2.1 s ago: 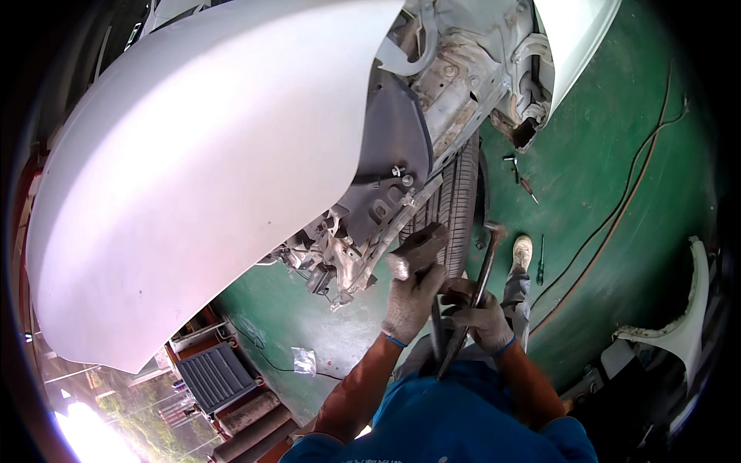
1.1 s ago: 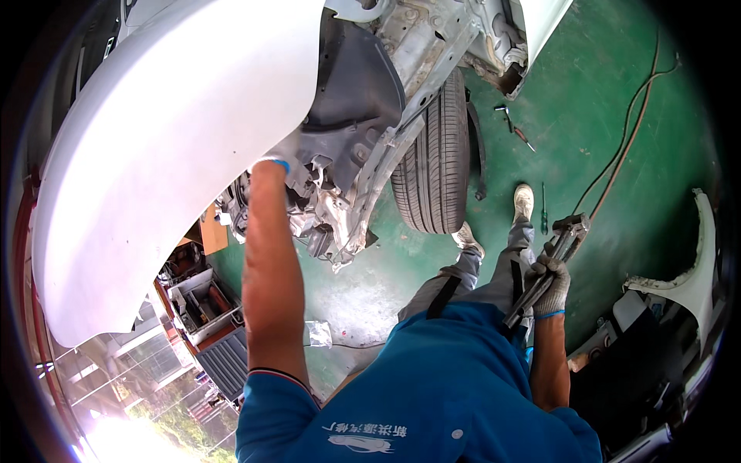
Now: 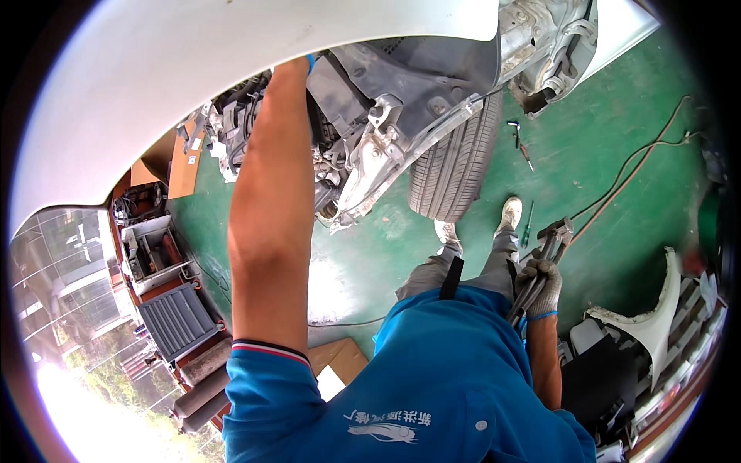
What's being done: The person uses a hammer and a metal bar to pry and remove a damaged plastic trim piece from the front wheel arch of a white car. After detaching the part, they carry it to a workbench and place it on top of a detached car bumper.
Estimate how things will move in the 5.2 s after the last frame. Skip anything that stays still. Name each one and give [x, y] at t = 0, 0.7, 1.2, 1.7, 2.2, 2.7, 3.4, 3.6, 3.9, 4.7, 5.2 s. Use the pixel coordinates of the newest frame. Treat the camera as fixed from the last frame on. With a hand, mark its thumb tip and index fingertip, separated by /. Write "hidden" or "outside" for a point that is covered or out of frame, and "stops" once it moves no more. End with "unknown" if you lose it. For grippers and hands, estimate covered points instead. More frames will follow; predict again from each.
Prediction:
heavy block-head hammer with dark metal handle: [542, 262] [499, 244] [429, 191] [422, 203] [399, 218] [466, 208] [486, 173] [481, 167] stops
rusty chisel-peen hammer with steel handle: [540, 278] [511, 255] [549, 211] [495, 194] [488, 189] [548, 217] [535, 151] [527, 146] [517, 148] [530, 154] [535, 151]
left hand: [311, 25]/[299, 17] [503, 205]/[510, 200] [438, 158]/[437, 166] [448, 191]/[434, 164] [425, 210]/[424, 185] [473, 184]/[474, 184] [488, 139]/[485, 146] stops
right hand: [541, 264]/[537, 251] [496, 273]/[496, 256] [542, 220]/[535, 218] [494, 176]/[477, 190] [485, 171]/[470, 182] [537, 221]/[532, 217] [531, 165]/[528, 153] [523, 163]/[521, 154] [514, 160]/[512, 154] [516, 169]/[516, 162] [523, 162]/[517, 157]

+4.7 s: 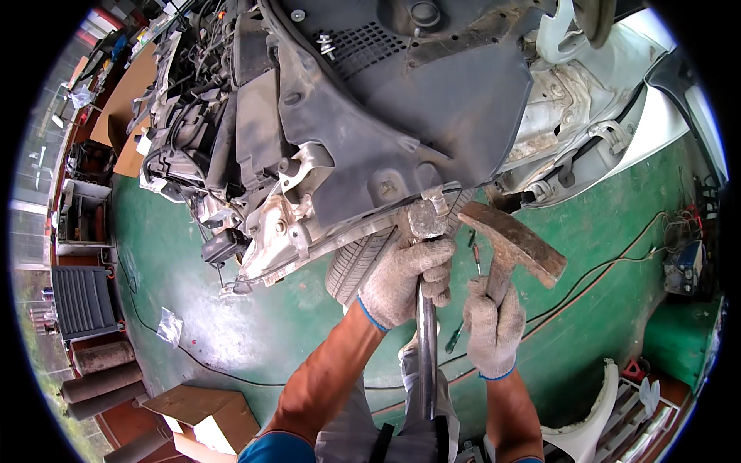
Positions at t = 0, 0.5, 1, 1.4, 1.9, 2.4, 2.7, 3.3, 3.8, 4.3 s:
heavy block-head hammer with dark metal handle: [426, 285] [425, 285] [421, 288] [407, 300] [395, 315] [341, 360] [285, 357] [241, 349] [237, 346] [241, 338]
rusty chisel-peen hammer with steel handle: [499, 281] [509, 282] [479, 274] [479, 289] [472, 299] [461, 306] [435, 306] [400, 276] [416, 294] [409, 286]
left hand: [448, 247]/[443, 252] [448, 246]/[440, 254] [439, 249]/[438, 254] [423, 253]/[420, 262] [405, 277]/[399, 282] [352, 341]/[358, 332] [300, 360]/[301, 351] [253, 346]/[240, 355] [248, 345]/[235, 351] [252, 346]/[239, 347]
right hand: [474, 298]/[475, 287] [488, 295]/[481, 283] [469, 294]/[467, 285] [463, 305]/[459, 294] [460, 319]/[451, 312] [449, 315]/[440, 303] [416, 304]/[416, 290] [377, 276]/[383, 265] [392, 285]/[395, 277] [380, 274]/[381, 266]

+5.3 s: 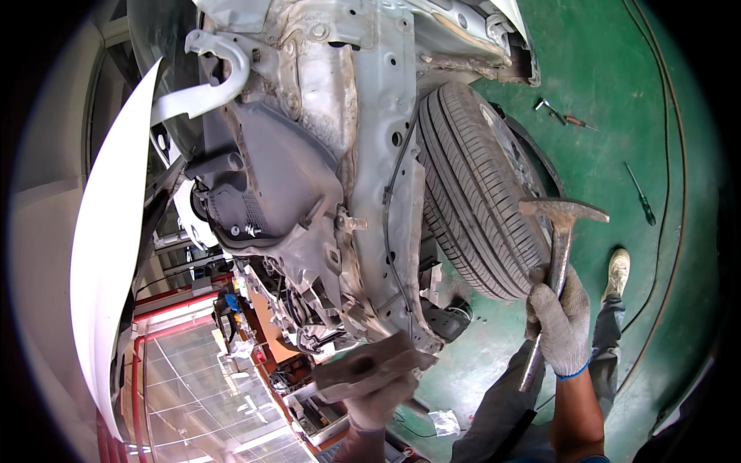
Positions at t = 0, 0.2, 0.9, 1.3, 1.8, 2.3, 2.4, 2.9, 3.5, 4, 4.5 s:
heavy block-head hammer with dark metal handle: [376, 376] [306, 404] [198, 389] [212, 366] [227, 357] [231, 356] [234, 357] [240, 355] [241, 362] [243, 367] [247, 387]
rusty chisel-peen hammer with steel handle: [556, 272] [578, 281] [594, 274] [561, 279] [471, 299] [485, 274] [512, 270] [419, 290] [468, 283] [415, 291] [485, 282]
left hand: [398, 376]/[390, 365] [283, 426]/[286, 408] [96, 427]/[150, 457] [107, 392]/[155, 425] [118, 407]/[157, 433] [126, 411]/[128, 416] [125, 416]/[123, 418] [126, 422]/[104, 415] [131, 424]/[124, 424] [135, 437]/[129, 434] [158, 460]/[154, 446]
right hand: [538, 286]/[536, 276] [565, 289]/[560, 285] [581, 279]/[575, 277] [547, 289]/[543, 286] [453, 310]/[445, 312] [465, 285]/[454, 287] [466, 283]/[455, 284] [402, 308]/[409, 299] [416, 303]/[420, 297] [397, 304]/[406, 301] [457, 301]/[464, 299]

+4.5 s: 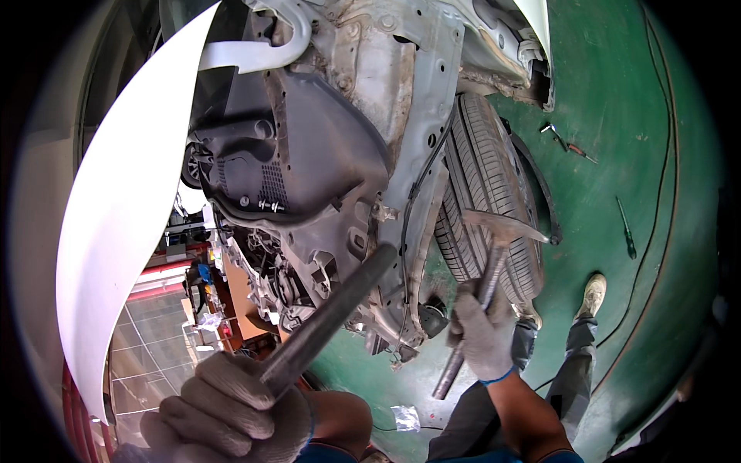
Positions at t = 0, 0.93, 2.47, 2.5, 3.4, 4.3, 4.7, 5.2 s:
heavy block-head hammer with dark metal handle: [284, 370] [629, 262] hidden hidden hidden hidden hidden hidden
rusty chisel-peen hammer with steel handle: [487, 284] [639, 287] [531, 178] [523, 182] [478, 196] [455, 178] [496, 184] [512, 198]
left hand: [179, 461]/[172, 444] [432, 298]/[416, 287] [366, 272]/[337, 290] [366, 267]/[335, 284] [360, 270]/[344, 278] [358, 274]/[348, 280] [358, 271]/[343, 278] [361, 264]/[335, 267]
right hand: [461, 297]/[465, 297] [633, 306]/[633, 289] [540, 200]/[536, 178] [536, 202]/[534, 180] [498, 205]/[468, 183] [490, 196]/[466, 162] [517, 196]/[509, 172] [521, 214]/[523, 185]

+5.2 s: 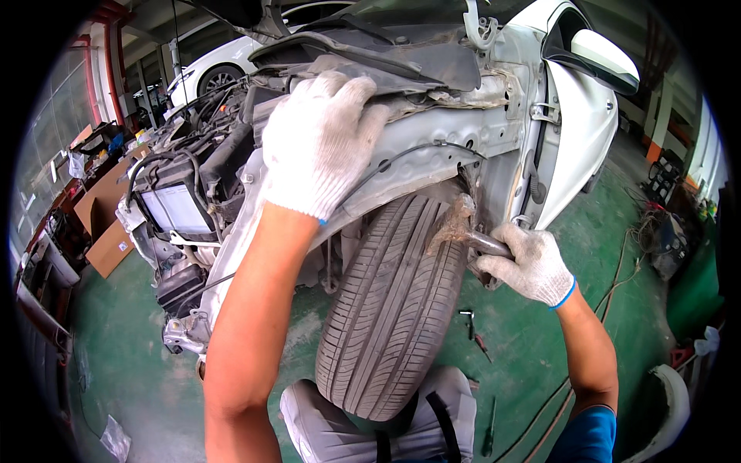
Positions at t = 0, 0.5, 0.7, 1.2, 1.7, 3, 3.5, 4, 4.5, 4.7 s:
rusty chisel-peen hammer with steel handle: [484, 242] [509, 137] [493, 114] [470, 126] [466, 130] [501, 151] [481, 188] [492, 141] [485, 192] [476, 235]
black plastic cowl trim panel: [405, 67] [418, 60] [408, 54] [406, 55] [414, 54] [427, 51] [425, 54] [424, 56] [414, 56] [413, 56]
left hand: [381, 109]/[370, 85] [390, 79]/[364, 81] [398, 74]/[362, 77] [398, 70]/[359, 73] [398, 71]/[364, 72] [383, 84]/[360, 76] [385, 93]/[372, 76] [386, 95]/[372, 78] [391, 105]/[374, 86] [397, 108]/[375, 90]
right hand: [483, 261]/[499, 238] [501, 161]/[508, 151] [490, 137]/[497, 124] [467, 150]/[483, 145] [453, 148]/[475, 143] [489, 168]/[492, 168] [480, 205]/[490, 178] [492, 156]/[502, 132] [487, 210]/[498, 185] [478, 249]/[489, 222]

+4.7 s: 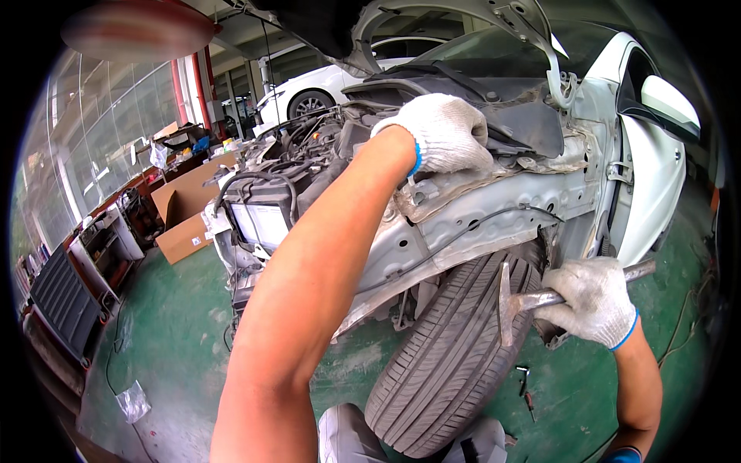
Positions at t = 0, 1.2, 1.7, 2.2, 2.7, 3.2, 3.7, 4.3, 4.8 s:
heavy block-head hammer with dark metal handle: hidden hidden hidden [568, 381] [525, 319] [538, 280] [548, 270] [551, 270] [555, 270]
rusty chisel-peen hammer with steel handle: [544, 297] outside [499, 458] [589, 427] [606, 402] [650, 358] [638, 312] [533, 156] [454, 162]
black plastic cowl trim panel: [504, 119] [478, 125] stops
left hand: [489, 170]/[469, 149] [389, 196]/[379, 168] [393, 196]/[389, 171] [536, 381]/[537, 366] [518, 240]/[523, 258] [498, 201]/[515, 228] [494, 198]/[505, 213] stops
right hand: [544, 311]/[558, 287] outside outside [564, 438]/[563, 421] [572, 457]/[560, 358] [627, 429]/[592, 316] [638, 332]/[596, 298] [562, 189]/[549, 134] [503, 180]/[457, 133]

